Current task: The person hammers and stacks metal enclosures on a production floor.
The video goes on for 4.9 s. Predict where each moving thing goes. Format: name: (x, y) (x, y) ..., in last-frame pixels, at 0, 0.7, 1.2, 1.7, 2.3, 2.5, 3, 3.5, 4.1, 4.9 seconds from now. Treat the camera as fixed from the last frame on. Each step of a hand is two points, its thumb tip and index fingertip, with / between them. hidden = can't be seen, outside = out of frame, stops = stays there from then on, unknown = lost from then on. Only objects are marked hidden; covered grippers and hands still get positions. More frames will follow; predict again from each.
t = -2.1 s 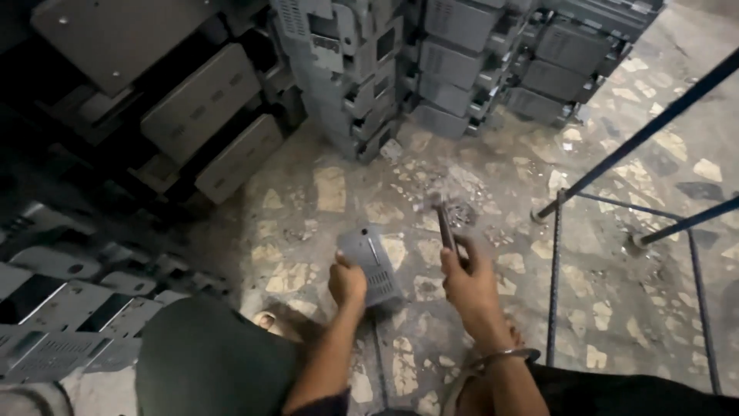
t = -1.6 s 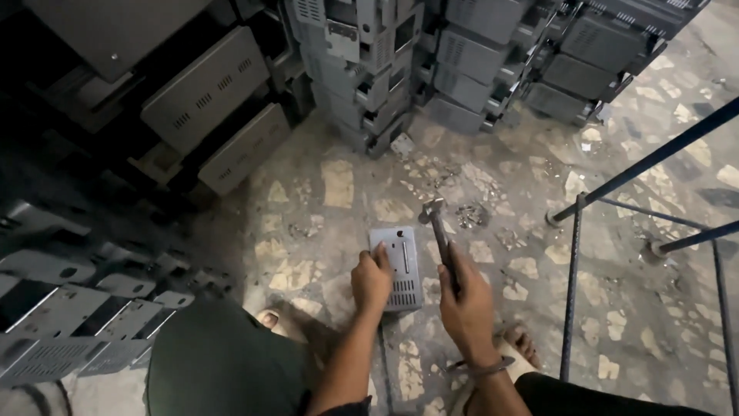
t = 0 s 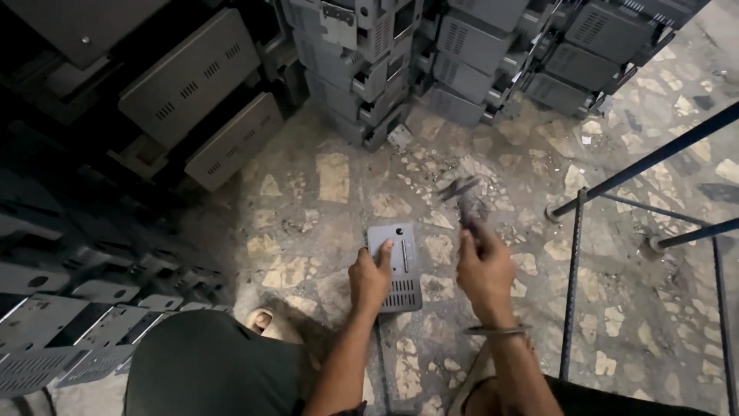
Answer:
metal hammer with dark handle: (469, 214) (460, 229) (453, 235) (451, 231) (465, 217) (450, 244) (472, 252) (464, 251) (425, 269) (430, 258)
gray vented metal enclosure: (395, 268) (395, 270) (391, 269) (392, 270) (357, 245) (352, 241) stops
left hand: (389, 242)/(374, 256) (390, 243)/(375, 257) (387, 243)/(372, 255) (386, 242)/(370, 255) (358, 228)/(342, 248) (353, 223)/(334, 244) stops
right hand: (467, 232)/(471, 219) (465, 245)/(459, 237) (464, 249)/(456, 242) (458, 246)/(451, 237) (463, 249)/(461, 232) (450, 263)/(452, 248) (454, 280)/(466, 261) (455, 274)/(464, 256) (422, 292)/(434, 271) (437, 278)/(444, 259)

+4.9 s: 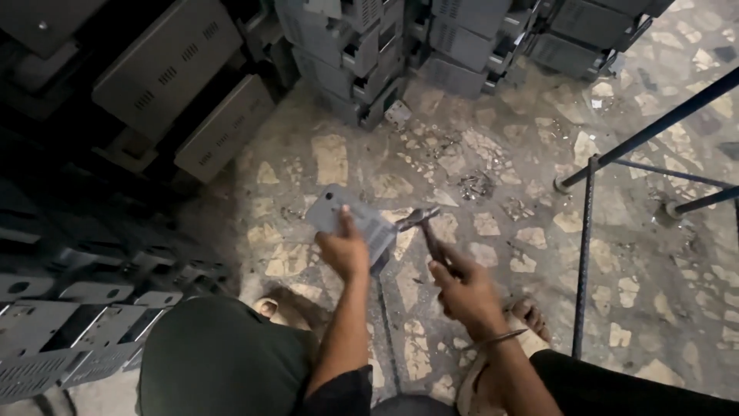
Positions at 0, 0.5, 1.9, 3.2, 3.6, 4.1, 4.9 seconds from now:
metal hammer with dark handle: (432, 240) (448, 235) (420, 241) (458, 239) (442, 246) (443, 253) (449, 230)
left hand: (349, 208)/(336, 232) (337, 244)/(343, 240) (347, 210)/(358, 211) (350, 210)/(344, 223) stops
right hand: (440, 260)/(447, 241) (444, 256)/(449, 240) (422, 266)/(427, 240) (442, 266)/(452, 247) (430, 271)/(437, 253) (423, 277)/(436, 261) (440, 259)/(444, 239)

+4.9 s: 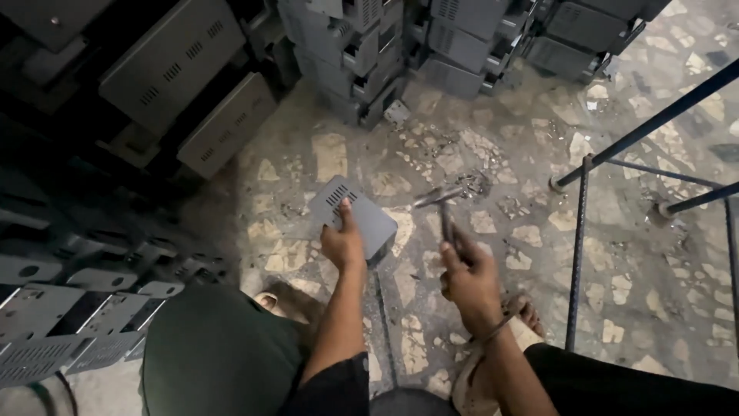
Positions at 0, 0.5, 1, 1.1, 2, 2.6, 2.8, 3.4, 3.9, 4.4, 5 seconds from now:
metal hammer with dark handle: (447, 223) (452, 242) (439, 244) (425, 248) (442, 161) (437, 168) (435, 177) (436, 188) (432, 189) (430, 188) (422, 156)
gray vented metal enclosure: (354, 220) (354, 219) (353, 220) (353, 220) (386, 227) (386, 228) (385, 228) (386, 226) stops
left hand: (345, 201)/(343, 217) (345, 201)/(343, 217) (343, 203)/(343, 224) (342, 203)/(343, 223) (388, 209)/(363, 220) (387, 209)/(363, 222) stops
right hand: (438, 251)/(442, 232) (431, 263)/(439, 249) (421, 266)/(437, 247) (415, 269)/(429, 250) (436, 181)/(440, 168) (436, 180)/(437, 173) (443, 183)/(444, 175) (448, 193)/(445, 187) (442, 199)/(441, 192) (440, 200)/(439, 192) (425, 168)/(426, 157)

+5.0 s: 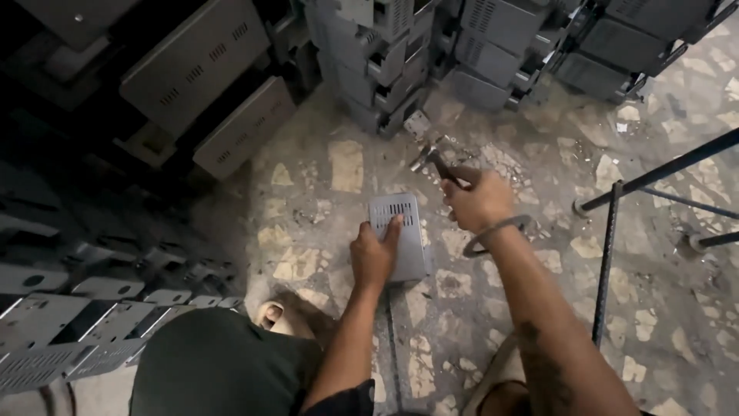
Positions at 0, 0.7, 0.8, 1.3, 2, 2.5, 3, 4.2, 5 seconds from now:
metal hammer with dark handle: (446, 172) (453, 164) (445, 175) (448, 190) (453, 202) (461, 199) (483, 186) outside (693, 224)
gray vented metal enclosure: (397, 237) (402, 238) (399, 240) (399, 240) (398, 237) (399, 236) (404, 239) (589, 236) (534, 220)
left hand: (400, 219)/(379, 230) (403, 220)/(383, 233) (403, 219)/(383, 232) (401, 220)/(379, 231) (400, 219)/(377, 233) (399, 217)/(376, 233) (399, 218)/(390, 226) (421, 204)/(466, 175) (469, 184)/(484, 170)
right hand: (449, 185)/(449, 173) (457, 175)/(458, 166) (456, 178)/(455, 170) (462, 190)/(458, 185) (464, 210)/(461, 203) (460, 215)/(460, 205) (484, 204)/(484, 194) outside (681, 253)/outside

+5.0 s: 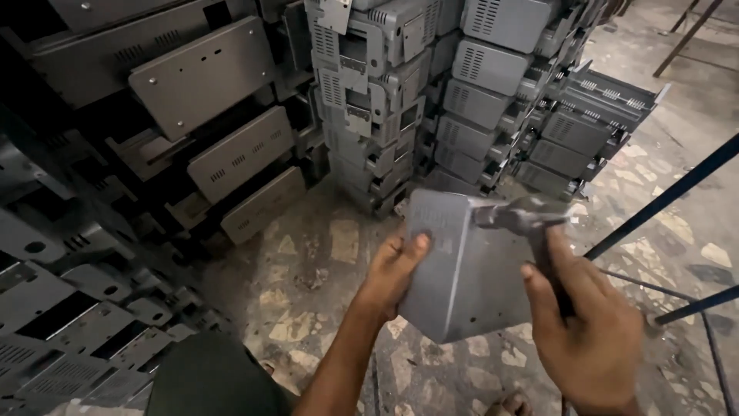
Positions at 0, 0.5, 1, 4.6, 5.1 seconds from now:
metal hammer with dark handle: (545, 254) (645, 256) (650, 239) hidden hidden
left hand: (426, 240)/(440, 235) (458, 239)/(461, 228) (478, 238)/(471, 228) unknown
right hand: (543, 273)/(568, 234) (613, 266)/(649, 230) (641, 249)/(677, 207) unknown

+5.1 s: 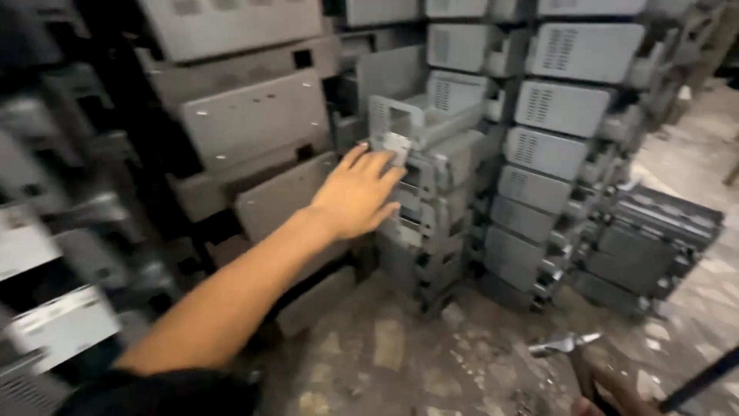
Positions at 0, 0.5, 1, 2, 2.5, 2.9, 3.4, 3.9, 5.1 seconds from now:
metal hammer with dark handle: hidden (592, 401) (637, 389) outside outside outside outside outside outside
gray vented metal enclosure: (425, 121) (410, 121) (468, 164) outside outside outside outside outside outside
left hand: (394, 206)/(399, 168) (462, 153)/(445, 103) (462, 200)/(443, 155) outside outside outside outside outside (425, 412)/outside

